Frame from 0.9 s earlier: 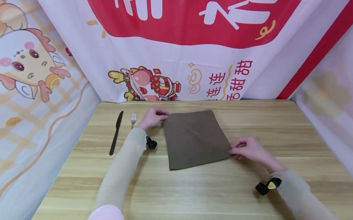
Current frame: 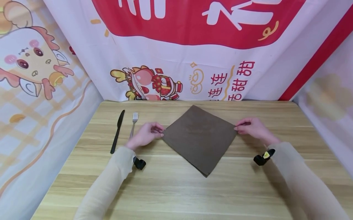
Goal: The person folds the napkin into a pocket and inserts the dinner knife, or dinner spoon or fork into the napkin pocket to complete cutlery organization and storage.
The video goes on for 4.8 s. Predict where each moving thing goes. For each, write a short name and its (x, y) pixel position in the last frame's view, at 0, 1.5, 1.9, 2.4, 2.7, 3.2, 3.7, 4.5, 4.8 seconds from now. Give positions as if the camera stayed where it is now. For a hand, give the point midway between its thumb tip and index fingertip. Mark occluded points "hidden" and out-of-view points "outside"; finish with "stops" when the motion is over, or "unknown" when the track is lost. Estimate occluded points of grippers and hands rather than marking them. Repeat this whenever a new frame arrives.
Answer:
brown cloth napkin: (199, 137) (199, 134) (199, 134) (198, 134) (199, 134) (199, 132) (198, 131) stops
left hand: (161, 132) (171, 144) (173, 151) (170, 153) (171, 150) (172, 143) (171, 139) (171, 144) (170, 138)
right hand: (232, 127) (221, 110) (223, 122) (220, 148) (219, 152) (216, 155) (218, 151) (220, 145) (220, 143)

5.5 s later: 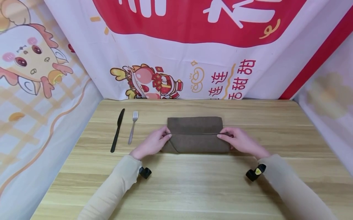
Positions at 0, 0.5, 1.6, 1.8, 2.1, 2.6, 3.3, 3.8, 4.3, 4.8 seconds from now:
left hand: (168, 135) (168, 138) (168, 134) (167, 132) (168, 138) (168, 140) (169, 121) (172, 117) (174, 120) (173, 122)
right hand: (215, 137) (215, 137) (219, 138) (219, 134) (221, 137) (220, 141) (218, 122) (213, 118) (212, 120) (211, 122)

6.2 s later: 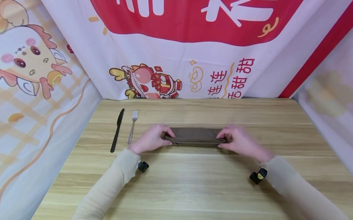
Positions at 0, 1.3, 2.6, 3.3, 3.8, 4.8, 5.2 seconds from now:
right hand: (215, 142) (220, 142) (174, 138) (178, 128) (179, 126) (174, 135) (174, 136)

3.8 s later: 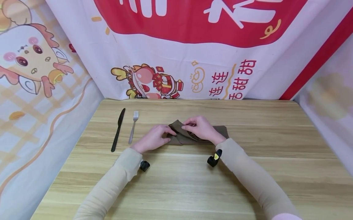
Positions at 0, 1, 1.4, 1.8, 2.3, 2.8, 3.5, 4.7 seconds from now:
left hand: (171, 137) (169, 139) (168, 142) (168, 142) (168, 141) (170, 141) (172, 136) (184, 142)
right hand: (180, 127) (175, 136) (174, 137) (173, 137) (173, 137) (174, 137) (179, 137) (217, 142)

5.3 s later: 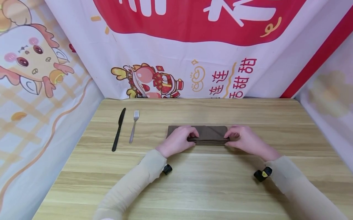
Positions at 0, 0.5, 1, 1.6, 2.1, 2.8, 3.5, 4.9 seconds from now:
brown cloth napkin: (199, 135) (199, 135) (200, 136) (198, 136) (199, 136) (199, 136) (202, 126) (200, 139)
left hand: (194, 141) (195, 140) (193, 140) (170, 141) (171, 143) (171, 139) (172, 122) (173, 134)
right hand: (221, 142) (224, 141) (224, 143) (221, 143) (221, 146) (222, 144) (229, 124) (221, 129)

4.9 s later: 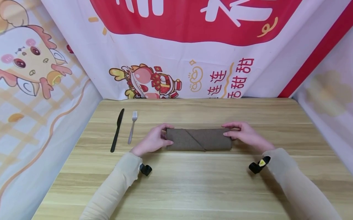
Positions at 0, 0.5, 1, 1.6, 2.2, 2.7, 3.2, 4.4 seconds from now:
brown cloth napkin: (199, 139) (198, 138) (199, 138) (199, 138) (203, 137) (206, 136) (200, 133) (198, 132)
left hand: (171, 135) (171, 132) (178, 143) (186, 161) (197, 168) (194, 160) (195, 163) (170, 133)
right hand: (220, 129) (220, 126) (219, 138) (211, 131) (208, 125) (218, 132) (206, 125) (200, 132)

